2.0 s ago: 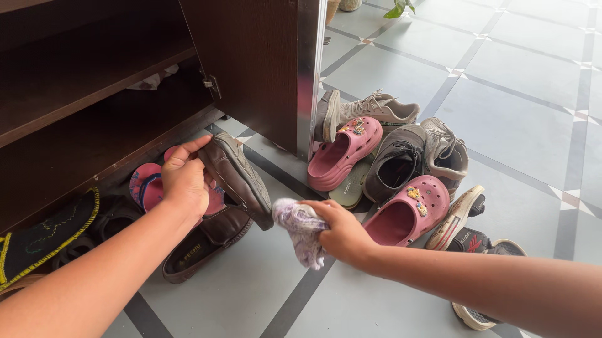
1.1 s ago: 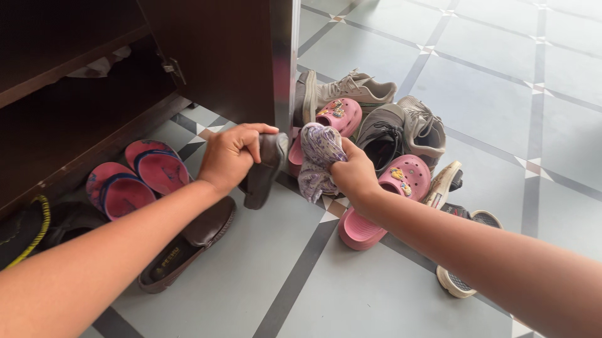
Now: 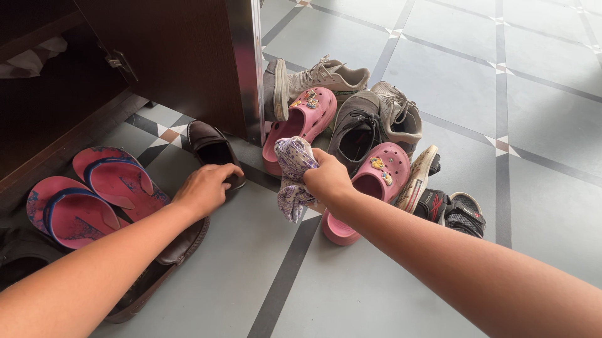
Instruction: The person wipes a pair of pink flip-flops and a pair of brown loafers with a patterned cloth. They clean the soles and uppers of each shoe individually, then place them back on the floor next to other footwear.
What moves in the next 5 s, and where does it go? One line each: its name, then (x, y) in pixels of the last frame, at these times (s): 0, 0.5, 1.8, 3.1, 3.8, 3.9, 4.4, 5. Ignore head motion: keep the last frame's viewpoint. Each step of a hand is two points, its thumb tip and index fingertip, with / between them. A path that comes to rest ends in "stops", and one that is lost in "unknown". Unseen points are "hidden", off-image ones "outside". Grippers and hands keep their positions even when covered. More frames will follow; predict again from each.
brown leather loafer: (214, 153) (177, 159) stops
brown leather loafer: (165, 263) (146, 262) (176, 220) (147, 244) (148, 274) (156, 265) (178, 290) (168, 255)
purple and white patterned cloth: (295, 177) (273, 207) (237, 219) (251, 225) (203, 219) (216, 216) (221, 203) (226, 161)
left hand: (227, 188)/(237, 173) (196, 209)/(187, 199) (201, 215)/(207, 207) (178, 229)/(185, 225) (175, 221)/(187, 219) (174, 226)/(186, 221) (180, 242)/(193, 238) (171, 230)/(185, 231)
right hand: (309, 176)/(301, 156) (287, 205)/(278, 185) (279, 230)/(224, 229) (283, 226)/(238, 232) (253, 224)/(192, 227) (259, 220)/(207, 228) (270, 204)/(218, 214) (276, 177)/(230, 182)

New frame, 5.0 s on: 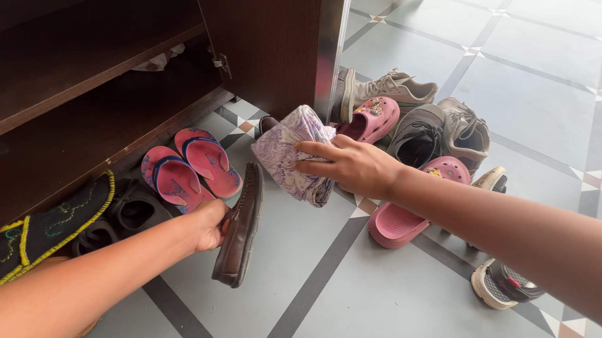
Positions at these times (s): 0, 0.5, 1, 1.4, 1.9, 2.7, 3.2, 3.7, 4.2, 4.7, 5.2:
brown leather loafer: (240, 225) (232, 235) (229, 245) (224, 226) (244, 238) (222, 150) (233, 147) (239, 149) (256, 199) (263, 237) (256, 205)
purple and white patterned cloth: (294, 155) (278, 168) (269, 174) (253, 214) (264, 194) (284, 184) (282, 156) (286, 167) (330, 159) (286, 184) (278, 236)
left hand: (234, 212)/(245, 214) (234, 211)/(244, 214) (238, 214)/(242, 219) (232, 201)/(242, 207) (253, 185)/(269, 198) (222, 136)/(249, 138) (227, 137)/(253, 136) (221, 137)/(243, 141) (256, 172)/(244, 189) (257, 218)/(259, 218) (256, 217)/(264, 212)
right hand: (335, 175)/(295, 174) (319, 186)/(282, 190) (298, 191)/(272, 189) (290, 222)/(265, 228) (301, 199)/(275, 208) (334, 201)/(286, 189) (315, 179)/(288, 158) (306, 179)/(296, 159) (351, 161)/(337, 145) (324, 193)/(286, 175) (319, 244)/(279, 239)

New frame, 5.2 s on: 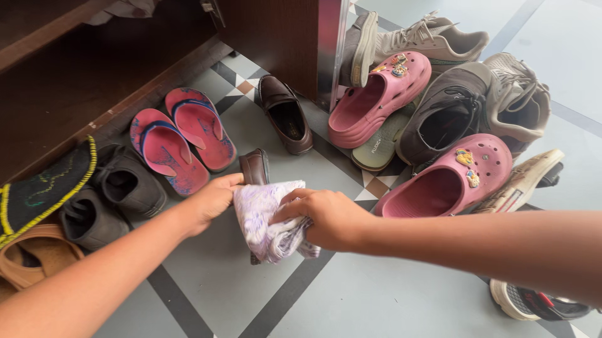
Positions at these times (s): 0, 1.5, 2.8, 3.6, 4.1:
brown leather loafer: (255, 180) (246, 231) (226, 220) (242, 224) (240, 232)
purple and white patterned cloth: (272, 220) (278, 220) (215, 227) (262, 179) (242, 194)
left hand: (254, 193)/(264, 187) (247, 199)/(265, 204) (213, 204)/(220, 196) (225, 210)/(230, 204) (218, 204)/(231, 201)
right hand: (317, 232)/(273, 223) (302, 234)/(264, 196) (241, 250)/(221, 213) (282, 205)/(276, 169) (263, 220)/(252, 184)

